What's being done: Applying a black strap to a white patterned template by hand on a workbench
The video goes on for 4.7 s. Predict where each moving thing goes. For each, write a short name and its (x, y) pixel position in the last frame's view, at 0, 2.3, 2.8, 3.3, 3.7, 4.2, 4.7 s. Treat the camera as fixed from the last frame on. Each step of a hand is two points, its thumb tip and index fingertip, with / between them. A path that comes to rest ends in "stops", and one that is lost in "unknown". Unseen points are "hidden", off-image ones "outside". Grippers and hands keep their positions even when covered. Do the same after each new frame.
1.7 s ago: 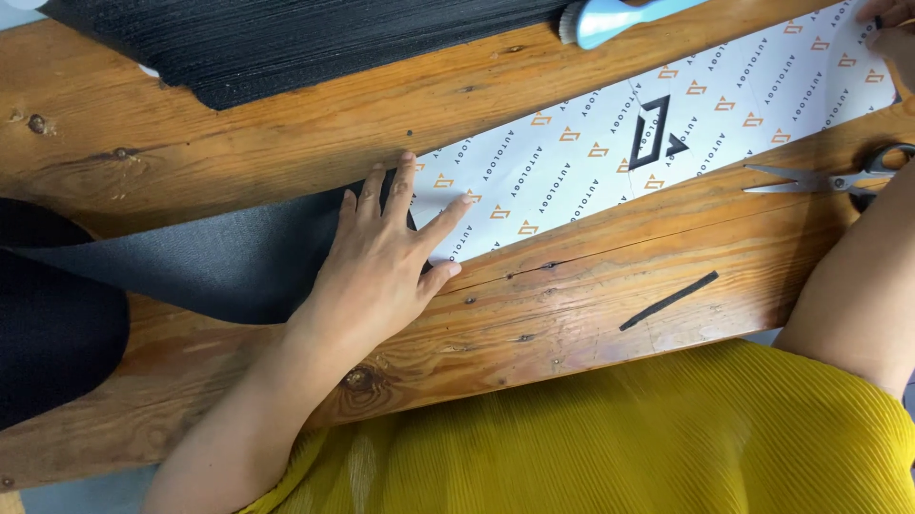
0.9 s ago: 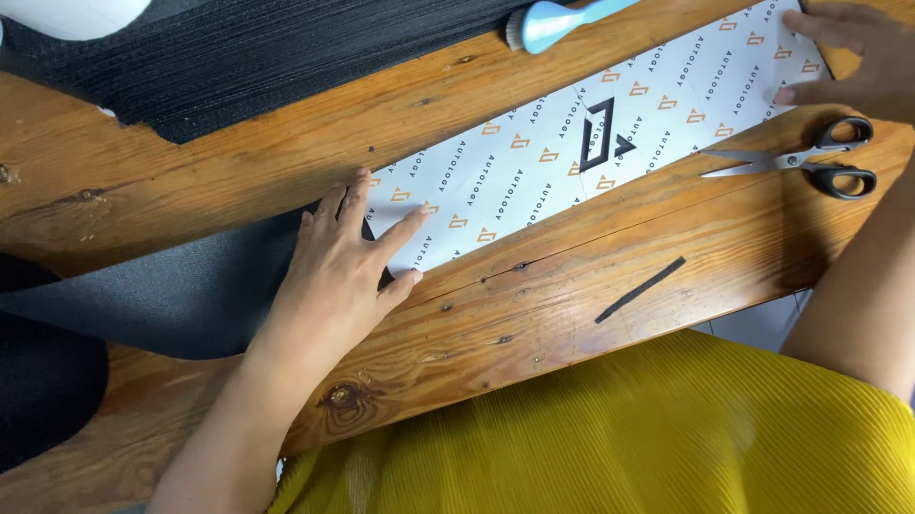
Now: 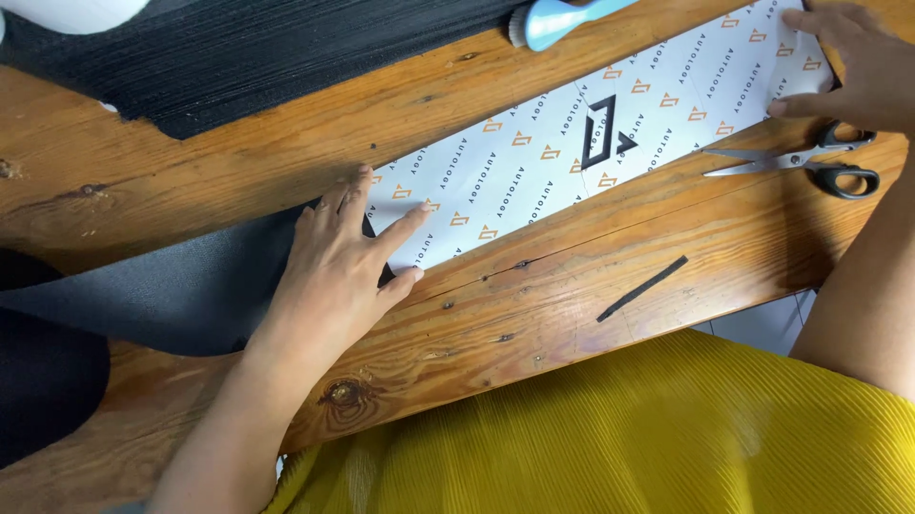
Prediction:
large roll of black strap: (47, 361) (47, 361) (47, 361) (47, 361) (47, 361) (47, 361) outside
left hand: (412, 270)/(423, 207) (412, 269)/(424, 206) (414, 272)/(426, 207) (425, 279)/(431, 215) (422, 283)/(419, 222) (413, 279)/(383, 191) (12, 405)/outside

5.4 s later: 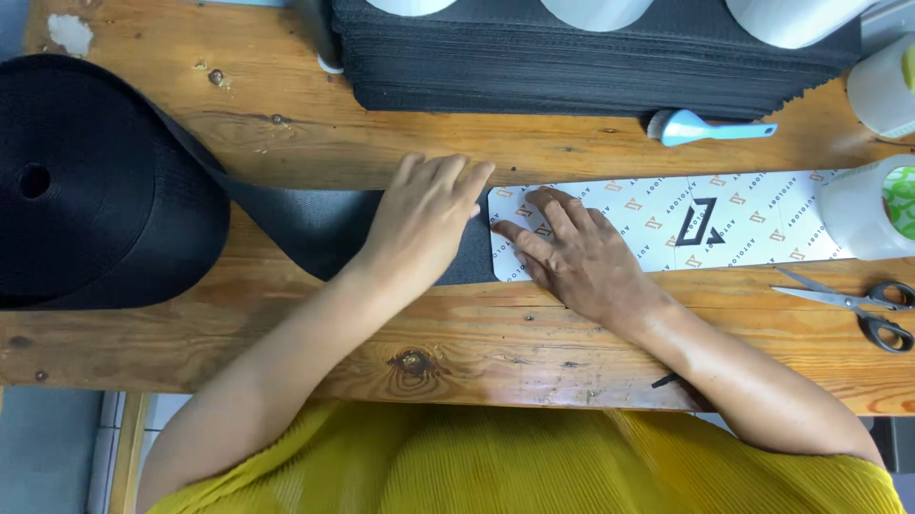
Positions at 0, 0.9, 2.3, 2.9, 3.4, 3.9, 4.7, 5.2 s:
left hand: (469, 205)/(489, 166) (474, 194)/(494, 185) (493, 183)/(498, 180) (491, 190)/(496, 184) (490, 190)/(484, 188) (487, 194)/(494, 187) (488, 194)/(497, 190) (485, 193)/(488, 188)
right hand: (521, 253)/(504, 224) (522, 248)/(503, 218) (522, 237)/(510, 207) (523, 252)/(509, 225) stops

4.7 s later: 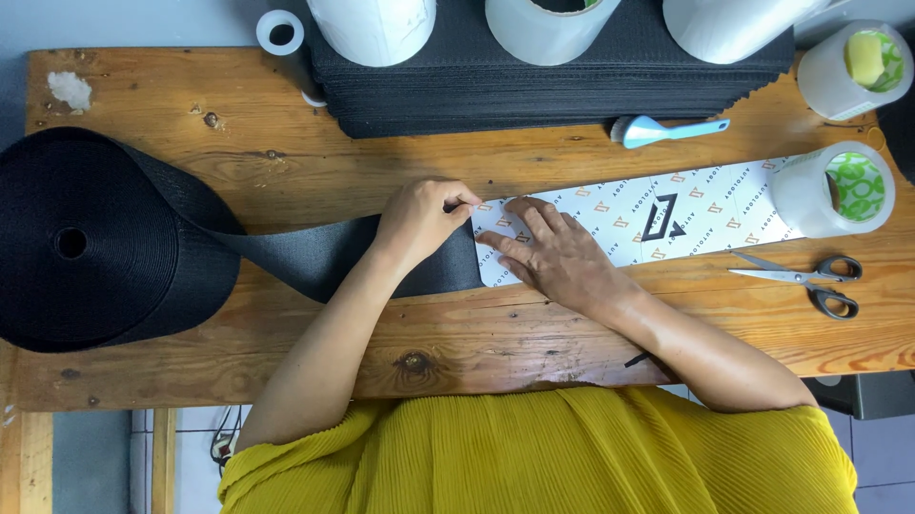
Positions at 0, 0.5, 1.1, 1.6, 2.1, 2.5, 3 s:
right hand: (501, 260)/(487, 236) (504, 259)/(486, 235) (504, 260)/(486, 237) (504, 260)/(485, 238) (505, 258)/(487, 238) (514, 255)/(492, 235) (574, 245)/(562, 226)

